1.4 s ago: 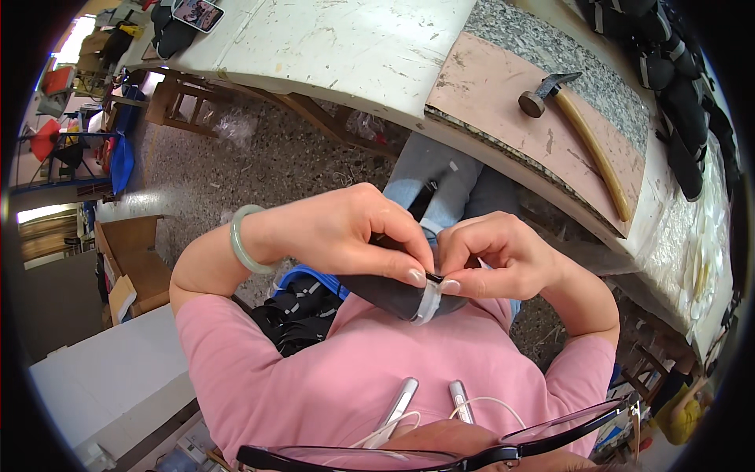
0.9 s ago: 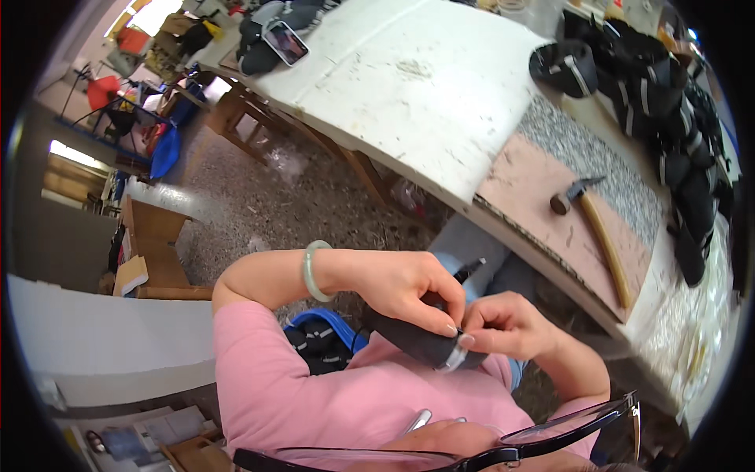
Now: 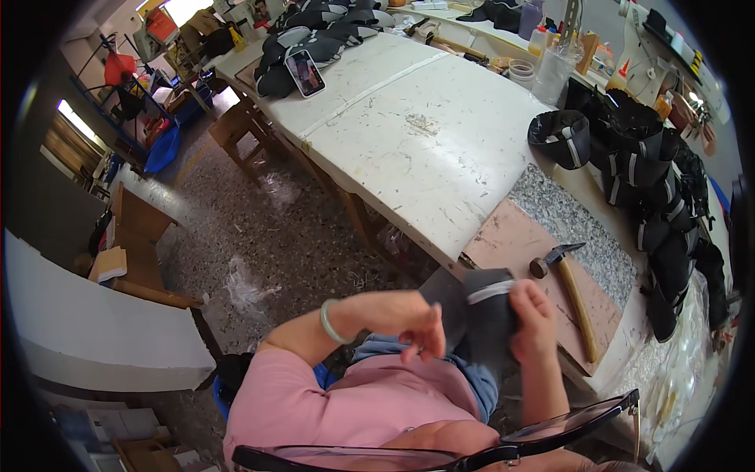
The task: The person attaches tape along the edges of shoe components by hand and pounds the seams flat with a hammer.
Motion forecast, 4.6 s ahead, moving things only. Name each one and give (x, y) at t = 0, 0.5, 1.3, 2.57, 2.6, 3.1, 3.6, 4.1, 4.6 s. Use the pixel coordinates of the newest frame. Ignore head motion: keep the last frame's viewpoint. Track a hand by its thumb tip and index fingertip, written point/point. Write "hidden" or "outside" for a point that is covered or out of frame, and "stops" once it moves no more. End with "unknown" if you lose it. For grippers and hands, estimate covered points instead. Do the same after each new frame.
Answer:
black shoe upper with gray stripe: (488, 309) (398, 291) (437, 285) (454, 245) (456, 244) (467, 246) stops
hammer with wooden handle: (572, 293) (572, 293) (572, 293) (572, 293) (572, 293) (565, 281) (537, 280) stops
left hand: (437, 308)/(441, 341) (399, 292)/(406, 285) (441, 272)/(448, 264) (461, 251)/(457, 226) (465, 250)/(460, 225) (474, 260)/(470, 234) (481, 264)/(469, 229) (480, 277)/(473, 235) (478, 267)/(477, 234)
right hand: (513, 291)/(507, 294) (418, 278)/(414, 284) (456, 273)/(457, 279) (547, 258)/(553, 250) (557, 263)/(565, 255) (551, 284)/(562, 271) (526, 287)/(524, 269) (532, 280)/(530, 265) (536, 282)/(531, 265)

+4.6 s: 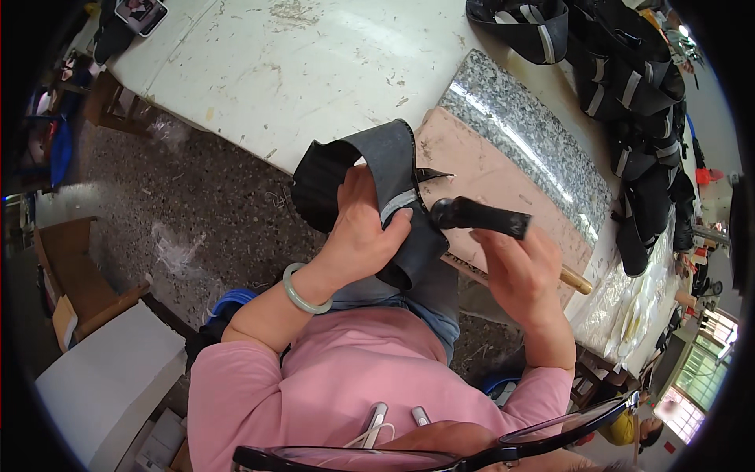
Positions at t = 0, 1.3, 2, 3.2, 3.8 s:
hammer with wooden handle: (498, 236) (495, 248) (482, 250) (513, 227) (484, 220)
left hand: (405, 216)/(398, 166) (382, 261)/(405, 249) (390, 247)/(410, 244) (373, 214)/(389, 210) (378, 207)/(392, 203)
right hand: (492, 243)/(485, 225) (478, 248)/(474, 229) (476, 248)/(468, 236) (480, 222)/(481, 213) (472, 214)/(470, 195)

